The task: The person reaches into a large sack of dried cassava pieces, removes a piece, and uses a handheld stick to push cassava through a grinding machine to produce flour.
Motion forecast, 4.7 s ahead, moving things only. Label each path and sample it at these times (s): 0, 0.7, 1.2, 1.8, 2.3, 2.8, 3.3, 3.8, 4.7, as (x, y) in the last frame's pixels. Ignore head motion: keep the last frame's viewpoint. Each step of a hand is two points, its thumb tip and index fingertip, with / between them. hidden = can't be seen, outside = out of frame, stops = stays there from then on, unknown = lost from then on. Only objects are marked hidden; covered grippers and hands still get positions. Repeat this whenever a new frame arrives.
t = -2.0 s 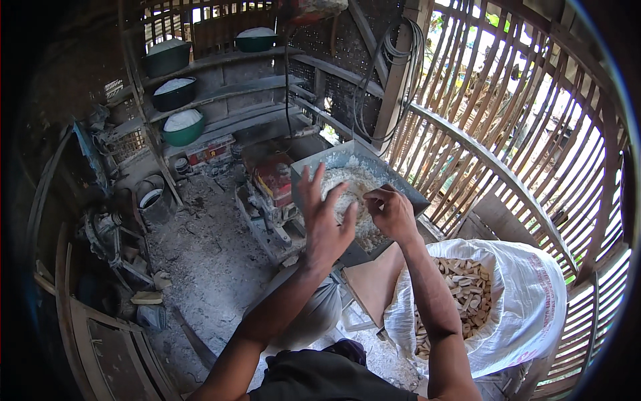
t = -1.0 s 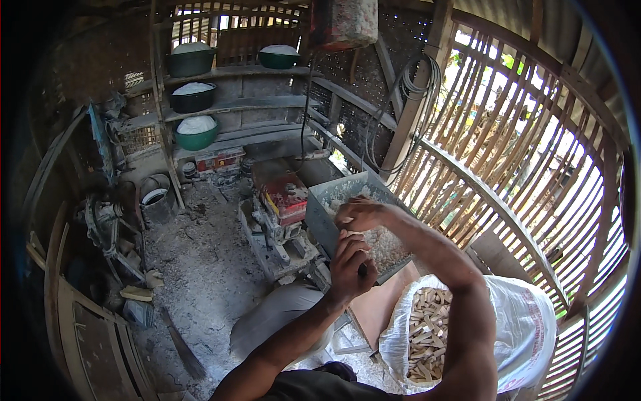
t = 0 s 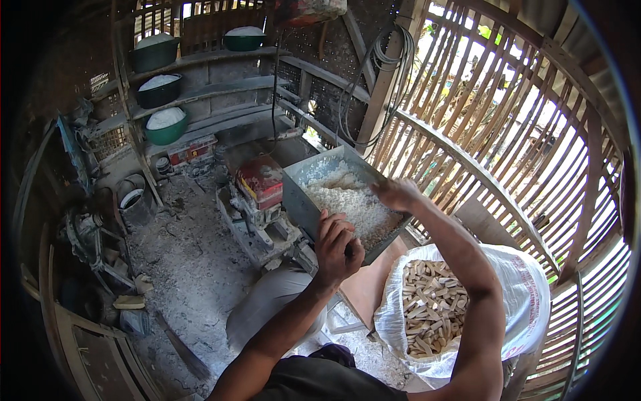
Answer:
left hand: (355, 241)/(353, 236) (333, 193)/(338, 177) (338, 188)/(324, 150) (322, 261)/(311, 239) (444, 343)/(445, 328) (464, 330)/(459, 329) (420, 344)/(426, 333) (319, 267)/(308, 250) (333, 268)/(320, 249)
right hand: (365, 182)/(374, 197) (370, 214)/(364, 203) (394, 212)/(392, 190) (370, 273)/(389, 247) (464, 328)/(465, 324) (468, 332)/(466, 325) (463, 358)/(478, 344) (395, 357)/(402, 344) (351, 336)/(355, 325)

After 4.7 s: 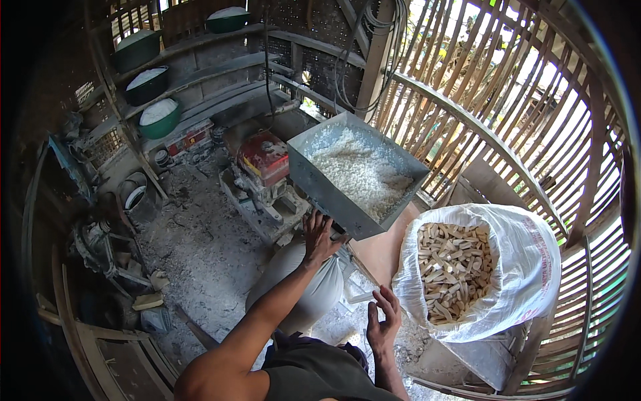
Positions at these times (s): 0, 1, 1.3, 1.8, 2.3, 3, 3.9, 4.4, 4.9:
right hand: (372, 305)/(375, 293) (354, 305)/(357, 292) (359, 309)/(363, 297) (358, 309)/(361, 297) (359, 312)/(363, 300) (358, 313)/(362, 301) (353, 315)/(357, 303) (355, 315)/(359, 303) (351, 315)/(354, 304)

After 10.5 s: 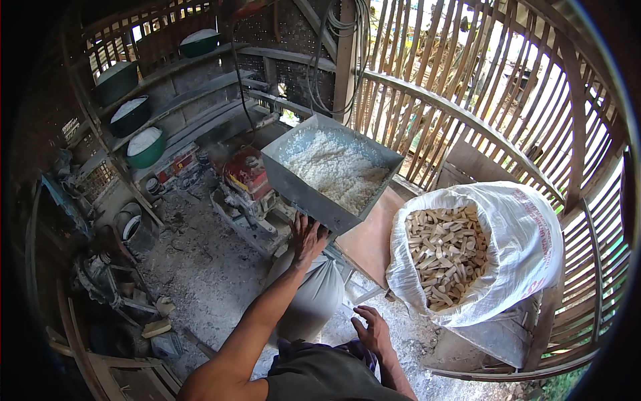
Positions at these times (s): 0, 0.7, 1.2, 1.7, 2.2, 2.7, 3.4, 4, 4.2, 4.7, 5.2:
wooden stick: hidden hidden hidden hidden hidden hidden hidden hidden (570, 280) (443, 228) (396, 117)
left hand: (325, 231)/(318, 221) (327, 231)/(317, 218) (328, 235)/(320, 219) (327, 231)/(319, 222) (316, 234)/(311, 225) (321, 296)/(320, 273) (308, 360)/(300, 359) (327, 374)/(321, 375) (332, 346)/(326, 346) (414, 219)/(435, 202) (366, 142)/(369, 130)
right hand: (354, 321)/(356, 310) (354, 322)/(357, 311) (352, 320)/(354, 310) (350, 320)/(352, 309) (343, 297)/(346, 284) (315, 295)/(315, 279) (493, 331)/(498, 316) (537, 322)/(542, 318) (552, 297)/(553, 292) (451, 250)/(434, 228) (403, 115)/(394, 117)

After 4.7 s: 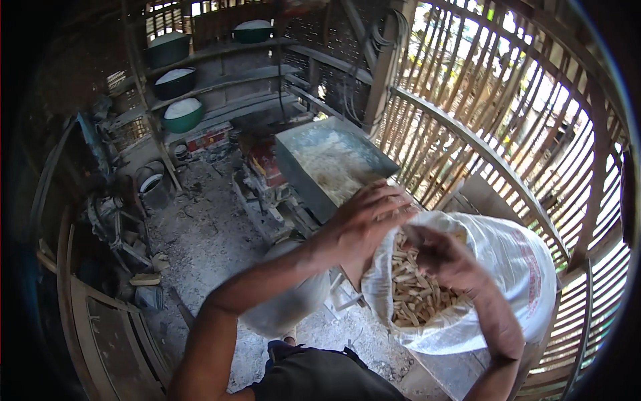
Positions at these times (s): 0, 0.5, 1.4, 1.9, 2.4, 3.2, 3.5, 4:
wooden stick: (417, 238) (383, 120) (331, 154) (344, 148) (346, 148) (336, 145) (333, 150) (328, 145)
left hand: (390, 220)/(411, 208) (363, 144)/(369, 134) (319, 149)/(320, 146) (323, 151)/(324, 149) (323, 152)/(325, 150) (314, 150)/(312, 147) (317, 151)/(317, 145) (317, 151)/(314, 126)
right hand: (420, 261)/(409, 236) (386, 118)/(383, 121) (331, 133)/(337, 139) (343, 134)/(342, 138) (339, 145)/(338, 147) (330, 146)/(335, 151) (329, 143)/(334, 147) (328, 135)/(326, 136)

